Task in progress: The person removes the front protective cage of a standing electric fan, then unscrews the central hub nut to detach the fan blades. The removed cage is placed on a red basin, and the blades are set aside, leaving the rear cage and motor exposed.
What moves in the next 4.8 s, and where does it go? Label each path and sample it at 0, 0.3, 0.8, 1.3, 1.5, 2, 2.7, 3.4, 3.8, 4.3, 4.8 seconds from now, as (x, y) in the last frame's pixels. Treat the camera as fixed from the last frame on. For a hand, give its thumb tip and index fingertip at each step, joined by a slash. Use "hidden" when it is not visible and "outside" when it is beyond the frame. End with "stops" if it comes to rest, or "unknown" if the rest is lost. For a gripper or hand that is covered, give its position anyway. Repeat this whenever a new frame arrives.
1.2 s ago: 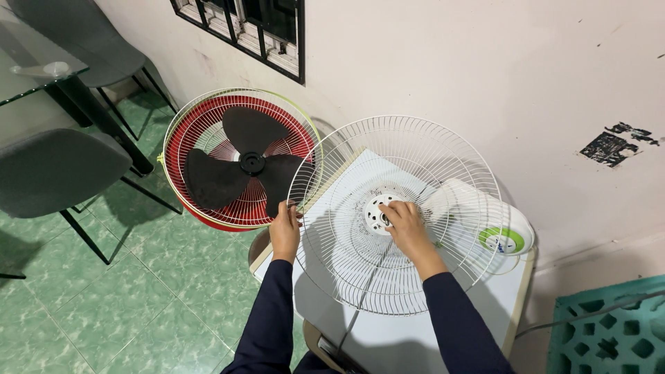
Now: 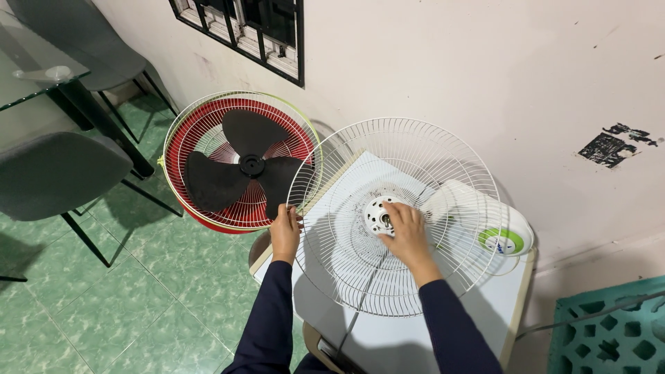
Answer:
right hand: (379, 235)/(389, 205) (371, 223)/(395, 213) (382, 231)/(383, 208) (371, 226)/(397, 214) (374, 225)/(393, 215) (387, 233)/(383, 207) (384, 231)/(383, 210) (372, 225)/(395, 214) (383, 231)/(383, 210) (373, 226)/(398, 213) (385, 232)/(384, 210)

